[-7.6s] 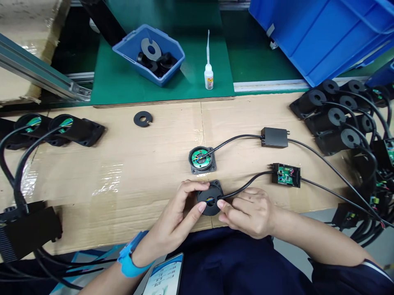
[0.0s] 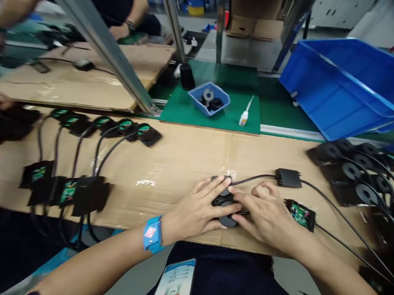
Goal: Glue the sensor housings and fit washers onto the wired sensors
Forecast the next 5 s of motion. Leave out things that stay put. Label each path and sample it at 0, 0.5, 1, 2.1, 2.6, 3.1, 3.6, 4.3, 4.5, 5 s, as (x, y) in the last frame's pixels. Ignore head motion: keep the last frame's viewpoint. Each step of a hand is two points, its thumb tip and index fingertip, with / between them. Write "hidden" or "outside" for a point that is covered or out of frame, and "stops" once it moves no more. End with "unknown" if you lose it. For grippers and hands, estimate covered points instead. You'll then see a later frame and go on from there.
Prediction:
black slotted washer: (224, 191) (222, 184) (222, 184) (225, 182) (226, 181) (226, 183) (232, 182) (226, 182) stops
black wired sensor housing: (223, 188) (221, 185) (222, 187) (224, 183) (224, 182) (225, 184) (230, 183) (225, 184) stops
left hand: (225, 223)/(240, 203) (209, 188)/(213, 165) (220, 185)/(227, 169) (224, 193)/(221, 189) (222, 190)/(227, 191) (222, 192)/(231, 187) (228, 205)/(234, 189) (224, 194)/(224, 182) (225, 192)/(223, 187) (222, 192)/(221, 186)
right hand: (236, 209)/(233, 195) (234, 211)/(233, 197) (234, 210)/(234, 199) (231, 220)/(233, 201) (232, 226)/(235, 204) (273, 214)/(265, 222) (237, 242)/(240, 245) (237, 240)/(241, 241) (241, 237)/(244, 241) (241, 235)/(242, 239)

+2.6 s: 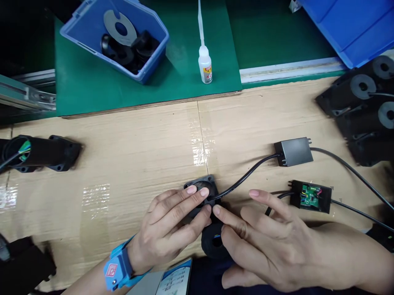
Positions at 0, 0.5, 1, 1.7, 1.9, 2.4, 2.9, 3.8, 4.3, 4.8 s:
black slotted washer: (215, 241) (215, 241) (215, 241) (217, 240) (219, 243) (218, 242) (215, 239) (219, 169) (285, 126) (284, 116)
black slotted washer: (202, 199) (202, 200) (207, 202) (200, 200) (201, 200) (200, 202) (199, 198) (227, 138) (310, 92) (305, 91)
black wired sensor housing: (214, 236) (214, 236) (214, 236) (219, 230) (220, 231) (219, 230) (218, 227) (220, 172) (278, 133) (274, 127)
black wired sensor housing: (203, 193) (205, 194) (208, 195) (203, 194) (204, 195) (203, 196) (203, 195) (227, 142) (301, 100) (294, 100)
left hand: (201, 212)/(208, 212) (203, 212)/(214, 206) (213, 237)/(217, 206) (206, 211)/(200, 203) (207, 211)/(200, 211) (203, 210)/(198, 206) (221, 245)/(212, 248) (226, 188)/(231, 134) (272, 167)/(305, 95) outside
right hand: (223, 284)/(223, 231) outside/(277, 280) (237, 278)/(242, 282) (236, 271)/(242, 269) (241, 272)/(246, 272) (241, 267)/(244, 271) (235, 270)/(240, 270) (304, 193)/(339, 161) unknown

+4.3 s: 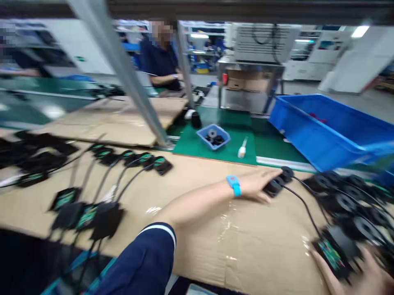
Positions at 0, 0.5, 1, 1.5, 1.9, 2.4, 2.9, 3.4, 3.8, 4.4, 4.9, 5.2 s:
black wired sensor housing: hidden (136, 167) (136, 167) (140, 165) (152, 184) (188, 204) (218, 229) stops
black wired sensor housing: (161, 165) (161, 165) (161, 165) (155, 169) (173, 170) (211, 184) (226, 198) stops
dark gray slotted washer: hidden hidden hidden hidden hidden hidden hidden hidden hidden (206, 191) (197, 201) (197, 201)
white glue bottle with long nozzle: (242, 151) (242, 151) (242, 151) (242, 151) (242, 151) (242, 151) (242, 151) (242, 151) (242, 151) (242, 151) (239, 148) (267, 194)
left hand: (268, 205)/(279, 172) (73, 259)/(68, 252) (69, 246)/(88, 237) (146, 150)/(150, 152) (162, 166)/(167, 168) (190, 173)/(206, 170) (209, 195)/(222, 189) (222, 139)/(221, 135) (221, 142)/(221, 138) (208, 196)/(208, 193) (207, 238)/(201, 207) (221, 243)/(221, 220)

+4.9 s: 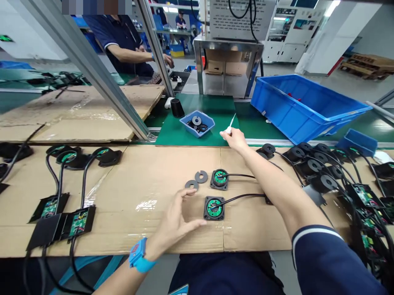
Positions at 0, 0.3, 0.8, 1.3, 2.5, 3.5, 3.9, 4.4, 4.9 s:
black wired sensor housing: (214, 208) (213, 208) (215, 226) (216, 231) (215, 233) (214, 234) (215, 231) (219, 229) (220, 230)
white glue bottle with long nozzle: (227, 132) (254, 168) (269, 206) (263, 205) (252, 206) (253, 205) (259, 200) (243, 201) (243, 200)
left hand: (205, 215)/(196, 189) (217, 217)/(216, 198) (219, 230)/(217, 206) (221, 235)/(217, 216) (220, 239)/(215, 219) (219, 241)/(213, 218) (222, 241)/(218, 213) stops
right hand: (220, 131)/(223, 133) (255, 159)/(248, 164) (265, 203)/(266, 202) (258, 200)/(256, 203) (240, 205)/(249, 210) (240, 203)/(248, 207) (252, 192)/(252, 201) (231, 198)/(242, 204) (233, 197)/(242, 204)

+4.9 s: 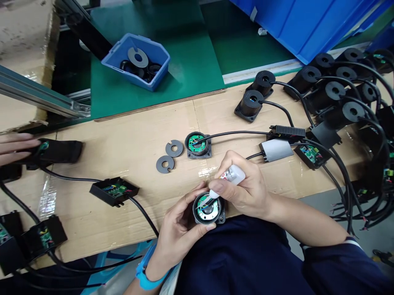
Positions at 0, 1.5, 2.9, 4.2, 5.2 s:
black wired sensor housing: (208, 209) (201, 198) stops
black wired sensor housing: (198, 145) (198, 145) (194, 163) (194, 165) (205, 162)
white glue bottle with long nozzle: (228, 179) (263, 120) (238, 130) (237, 137) (227, 131)
left hand: (212, 223)/(204, 190) (212, 152)/(195, 127) (197, 161)/(192, 139) (201, 166)/(195, 139) (208, 167)/(201, 144)
right hand: (205, 185)/(228, 185) (284, 66)/(258, 118) (222, 126)/(233, 133) (222, 134)/(232, 140) (208, 128)/(222, 137)

